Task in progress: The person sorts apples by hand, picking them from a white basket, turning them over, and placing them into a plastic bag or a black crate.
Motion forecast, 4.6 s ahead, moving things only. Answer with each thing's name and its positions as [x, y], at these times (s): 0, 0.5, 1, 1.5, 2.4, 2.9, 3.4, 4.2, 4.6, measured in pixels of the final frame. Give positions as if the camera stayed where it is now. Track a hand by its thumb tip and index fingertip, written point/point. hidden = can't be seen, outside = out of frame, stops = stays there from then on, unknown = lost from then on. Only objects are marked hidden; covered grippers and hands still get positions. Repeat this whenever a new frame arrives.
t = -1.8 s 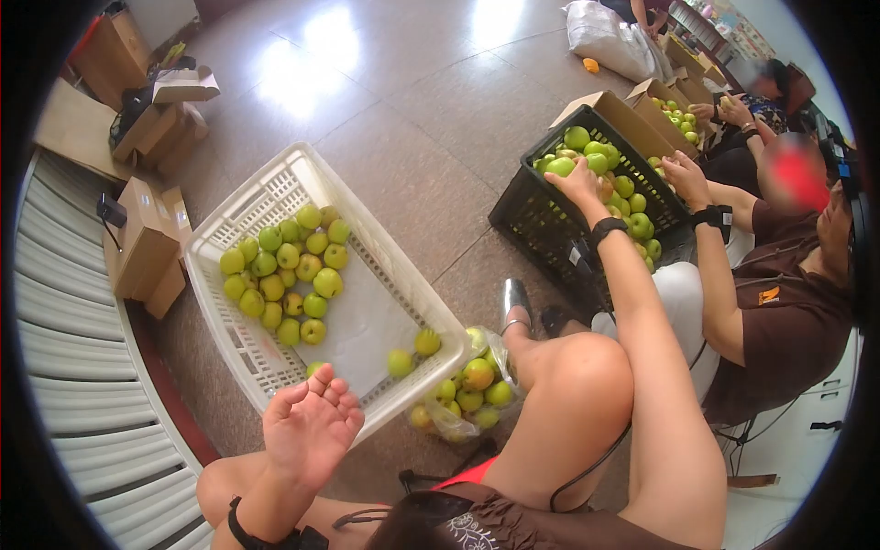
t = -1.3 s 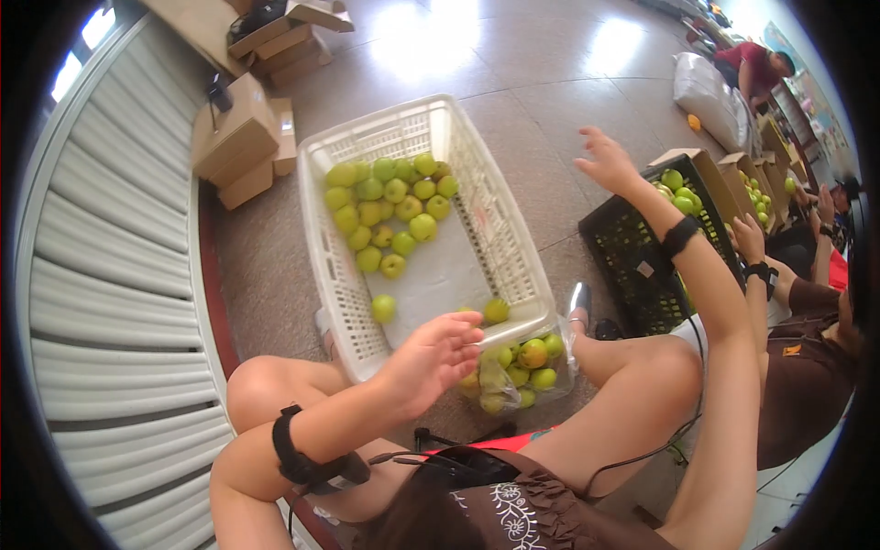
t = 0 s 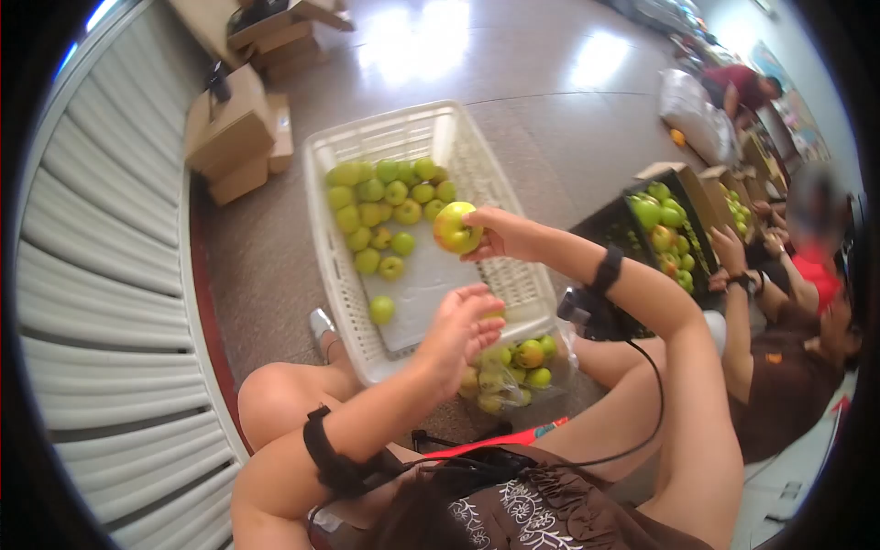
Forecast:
red-streaked green apple: [458, 227] [567, 346] [576, 352] [571, 355] [560, 342] [555, 341] [574, 344] [578, 370] [576, 366]
left hand: [501, 302]/[486, 289] [565, 383]/[574, 309] [580, 394]/[583, 314] [550, 365]/[558, 356] [526, 347]/[524, 352] [527, 350]/[526, 358] [548, 336]/[546, 333] [551, 369]/[561, 365] [550, 366]/[555, 363]
right hand: [463, 219]/[454, 227] [612, 325]/[570, 340] [589, 394]/[578, 328] [555, 386]/[566, 329] [553, 374]/[567, 317] [550, 372]/[562, 318] [584, 342]/[557, 324] [587, 363]/[554, 347] [581, 367]/[553, 341]

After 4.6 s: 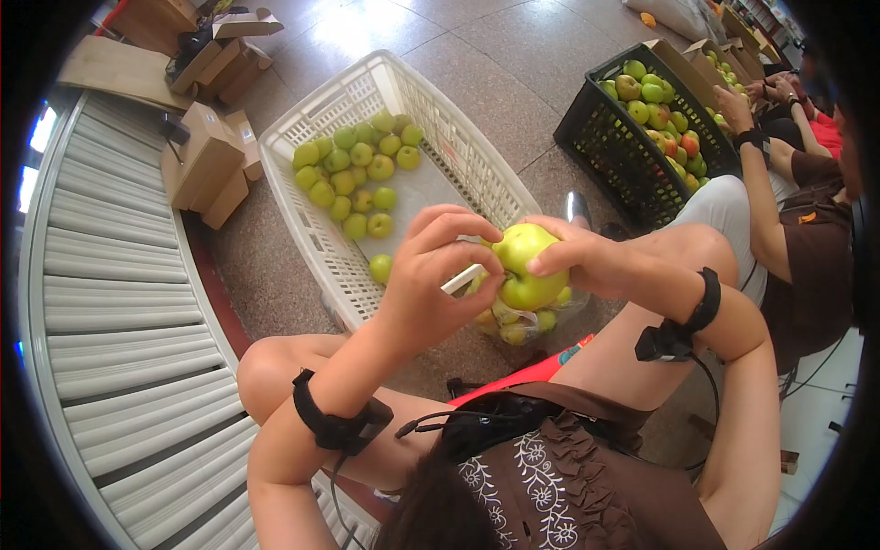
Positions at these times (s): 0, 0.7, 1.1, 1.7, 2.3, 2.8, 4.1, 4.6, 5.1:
red-streaked green apple: [528, 267] [530, 229] [529, 230] [522, 236] [495, 227] [469, 237] [491, 257] [448, 232] [458, 239]
left hand: [489, 272]/[487, 267] [482, 248]/[481, 239] [486, 255]/[481, 245] [483, 258]/[478, 250] [476, 225]/[478, 191] [423, 211]/[483, 220] [462, 222]/[506, 243] [420, 206]/[463, 227] [436, 212]/[474, 234]
right hand: [530, 266]/[504, 244] [520, 252]/[521, 203] [521, 256]/[520, 202] [514, 266]/[517, 206] [532, 199]/[495, 230] [514, 234]/[521, 262] [522, 234]/[525, 235] [556, 264]/[561, 262] [574, 269]/[575, 260]

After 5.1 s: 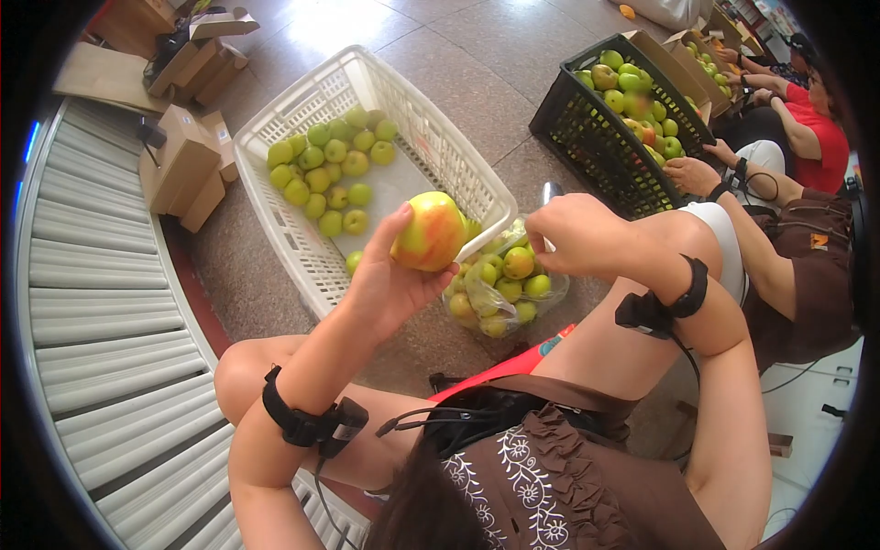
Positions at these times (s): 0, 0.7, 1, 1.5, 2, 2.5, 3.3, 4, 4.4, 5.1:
red-streaked green apple: [428, 231] [432, 233] [474, 262] [623, 57] [639, 98] [633, 116] stops
bright green apple: [355, 263] [355, 263] [355, 263] [355, 263] [355, 263] [355, 263] [351, 268] [371, 191] [475, 208] [455, 247]
left hand: [403, 204]/[444, 226] [409, 208]/[448, 226] [457, 232]/[486, 238] [443, 232]/[449, 235] [418, 203]/[434, 220] [447, 225]/[457, 226] [382, 266]/[391, 259] [370, 242]/[360, 232] [472, 273]/[430, 177] [418, 242]/[470, 227]
right hand: [549, 258]/[551, 249] [530, 244]/[525, 223] [488, 293]/[447, 217] [613, 66]/[625, 49] [628, 103]/[648, 93] [631, 76]/[630, 70] [357, 274]/[350, 258] [385, 222]/[348, 170] [504, 162]/[445, 212] [516, 174]/[456, 202]

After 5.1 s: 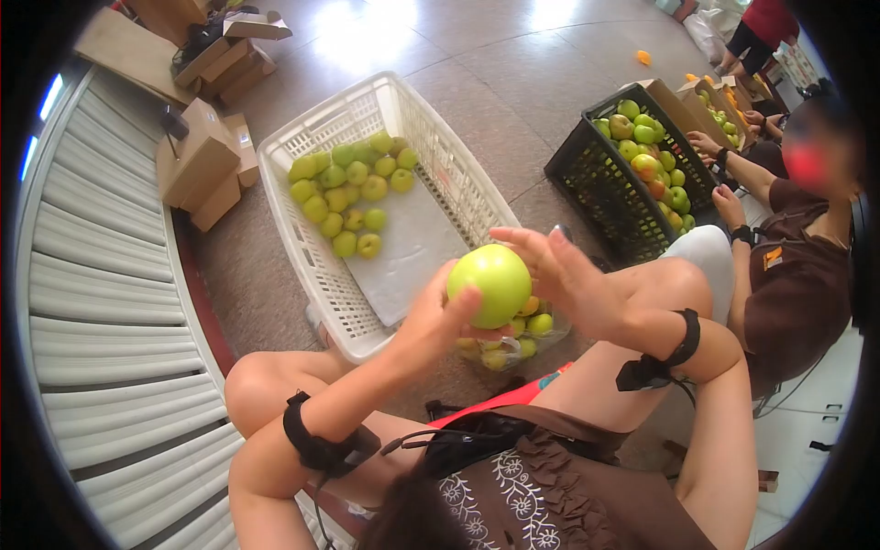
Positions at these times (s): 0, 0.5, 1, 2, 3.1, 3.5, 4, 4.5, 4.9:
bright green apple: [488, 286] [481, 297] [460, 289] [450, 306] [487, 316] [488, 299] [497, 301] [655, 93] [653, 161]
left hand: [465, 281]/[501, 268] [425, 248]/[505, 316] [416, 244]/[485, 281] [432, 256]/[457, 258] [450, 276]/[507, 301] [487, 310]/[470, 247] [502, 334]/[469, 229] [490, 307]/[464, 237] [486, 293]/[470, 248]
right hand: [551, 228]/[490, 244] [529, 256]/[475, 263] [539, 276]/[481, 254] [513, 297]/[494, 288] [525, 285]/[489, 262] [527, 250]/[489, 271] [519, 264]/[484, 278] [678, 80]/[643, 81] [641, 147]/[651, 150]

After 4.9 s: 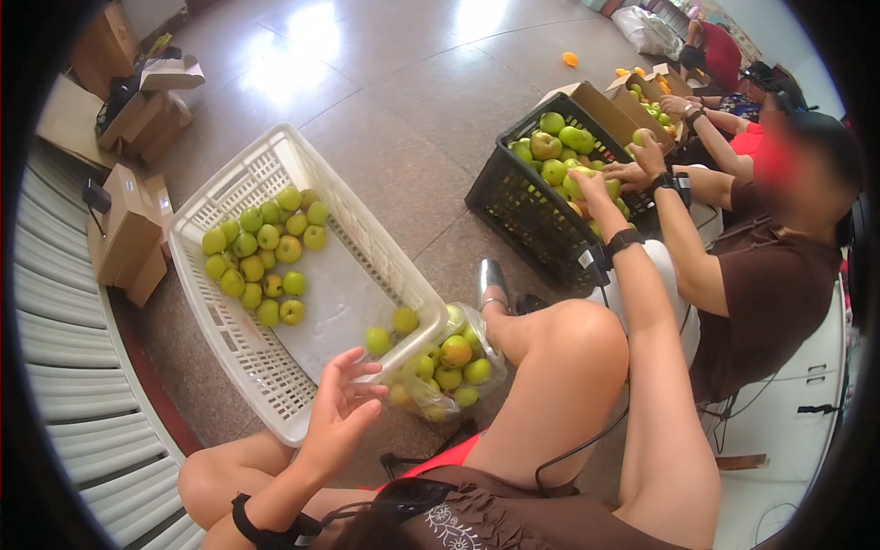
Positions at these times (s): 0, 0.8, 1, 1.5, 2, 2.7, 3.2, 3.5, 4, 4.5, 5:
yellow apple with orange blush: hidden [203, 251] [203, 251] [196, 248] [200, 239] [411, 385] [424, 388] [448, 541] outside [484, 510] [577, 143]
left hand: [379, 406]/[361, 350] [393, 444]/[378, 381] [352, 466]/[328, 395] [223, 407]/[232, 378] [245, 403]/[245, 379] [417, 413]/[390, 340] [427, 424]/[402, 354] [302, 492]/[405, 418] [330, 451]/[420, 405] [336, 431]/[420, 395] [312, 417]/[400, 390]
right hand: [567, 169]/[578, 170] [381, 194]/[373, 170] [267, 274]/[254, 249] [216, 251]/[192, 238] [206, 246]/[207, 223] [451, 326]/[394, 378] [470, 335]/[412, 398] [506, 456]/[421, 509] [582, 505]/[467, 544] [548, 523]/[422, 513] [562, 148]/[570, 147]

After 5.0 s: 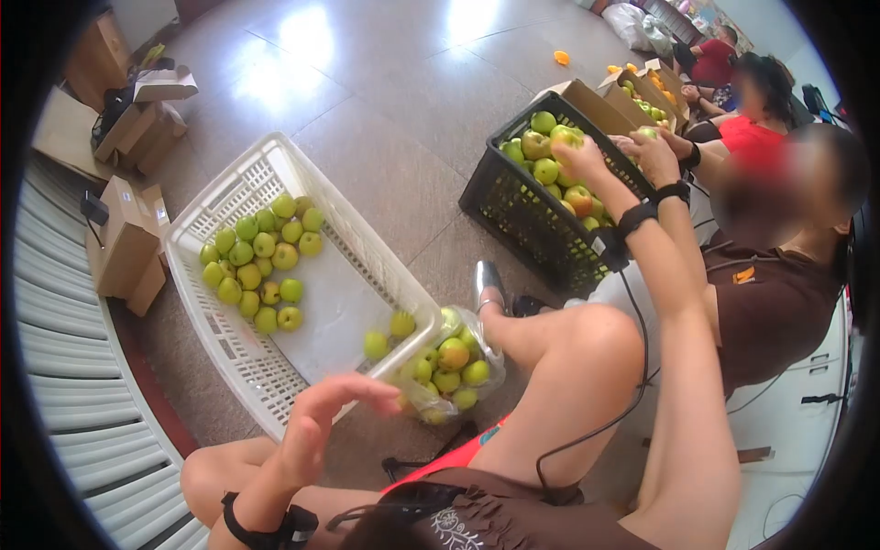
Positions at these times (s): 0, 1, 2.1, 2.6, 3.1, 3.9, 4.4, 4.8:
yellow-green apple: [213, 274] [213, 274] [303, 379] [370, 423] [371, 412] [316, 419] [315, 426] [326, 441]
left hand: [300, 419]/[390, 392] [314, 482]/[300, 424] [277, 458]/[214, 403] [354, 486]/[310, 406] [346, 463]/[336, 389] [280, 399]/[337, 426] [273, 396]/[335, 434] [286, 403]/[346, 446]
right hand: [552, 146]/[561, 145] [232, 239]/[215, 226] [283, 369]/[270, 386] [390, 452]/[362, 415] [395, 440]/[359, 407] [398, 409]/[374, 352] [388, 426]/[365, 393] [394, 481]/[337, 497]

